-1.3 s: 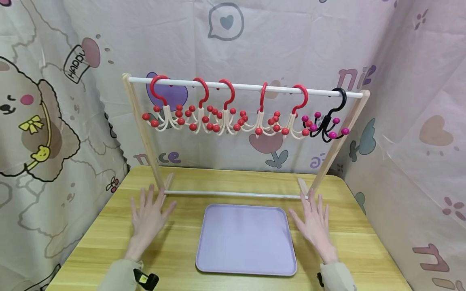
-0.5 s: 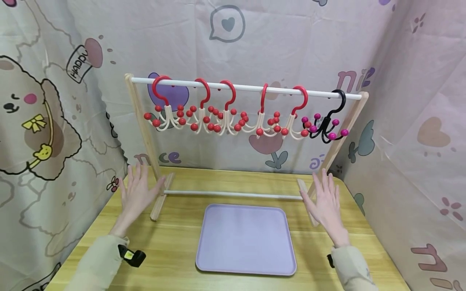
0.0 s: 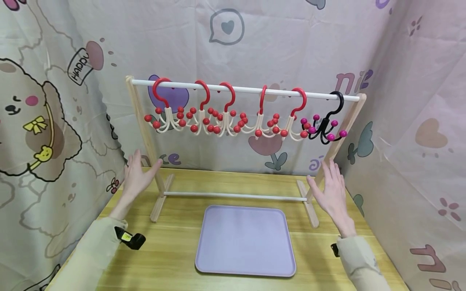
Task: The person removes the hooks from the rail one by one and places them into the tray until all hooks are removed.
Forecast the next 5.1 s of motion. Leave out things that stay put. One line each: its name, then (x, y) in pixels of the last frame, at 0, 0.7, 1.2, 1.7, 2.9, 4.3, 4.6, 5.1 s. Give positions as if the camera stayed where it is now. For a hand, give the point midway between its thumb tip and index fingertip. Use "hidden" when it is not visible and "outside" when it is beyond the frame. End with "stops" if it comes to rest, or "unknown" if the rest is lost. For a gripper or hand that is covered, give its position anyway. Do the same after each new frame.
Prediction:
left hand: (146, 158) (138, 138) (140, 130) (138, 128) stops
right hand: (313, 170) (325, 153) (331, 139) (334, 125) (334, 109) (336, 108) (339, 108) (345, 111)

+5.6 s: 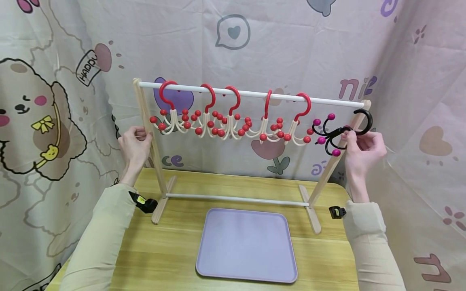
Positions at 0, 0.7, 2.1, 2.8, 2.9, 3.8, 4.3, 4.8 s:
black hook with magenta balls: (337, 133) (331, 152) (246, 201) (229, 213) (227, 213) (220, 216) stops
right hand: (353, 130) (345, 153) (248, 198) (230, 209) (228, 210) (221, 212) stops

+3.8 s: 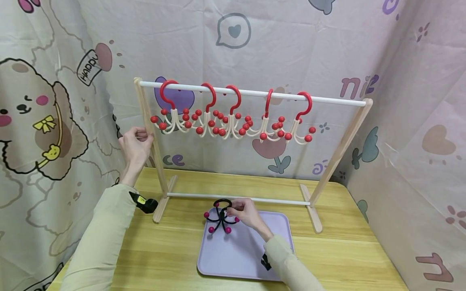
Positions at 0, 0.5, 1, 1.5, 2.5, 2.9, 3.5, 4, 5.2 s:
right hand: (222, 212) (222, 212) (223, 209) (228, 204) (247, 180) (258, 170) (279, 154) (297, 140) (305, 112)

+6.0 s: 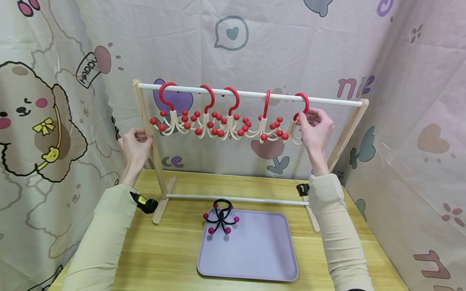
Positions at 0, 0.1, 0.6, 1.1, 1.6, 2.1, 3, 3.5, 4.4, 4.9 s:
red and cream hook: (293, 126) (292, 126) (292, 124) (294, 120) (300, 119) (306, 122) (296, 155) (280, 175) (260, 204) (254, 212)
right hand: (301, 109) (300, 109) (299, 110) (303, 109) (312, 109) (318, 116) (305, 150) (289, 171) (265, 200) (258, 208)

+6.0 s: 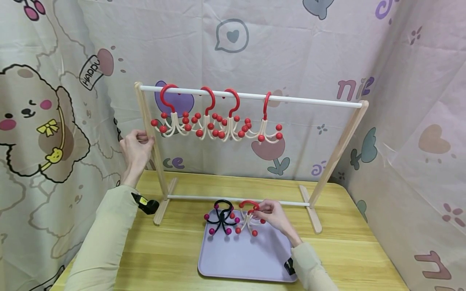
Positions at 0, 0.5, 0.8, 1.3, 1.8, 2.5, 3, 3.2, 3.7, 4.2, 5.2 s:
right hand: (251, 215) (250, 215) (250, 215) (250, 215) (249, 212) (254, 194) (262, 170) (266, 157) (272, 128) (261, 110) (261, 111)

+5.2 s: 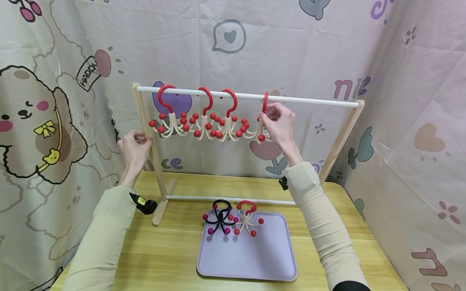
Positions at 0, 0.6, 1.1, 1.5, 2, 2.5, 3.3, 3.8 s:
red and cream hook: (261, 125) (261, 123) (263, 121) (267, 120) (276, 128) (282, 147) (278, 186) (275, 203)
right hand: (258, 110) (260, 110) (263, 108) (269, 109) (281, 117) (287, 138) (283, 178) (280, 197)

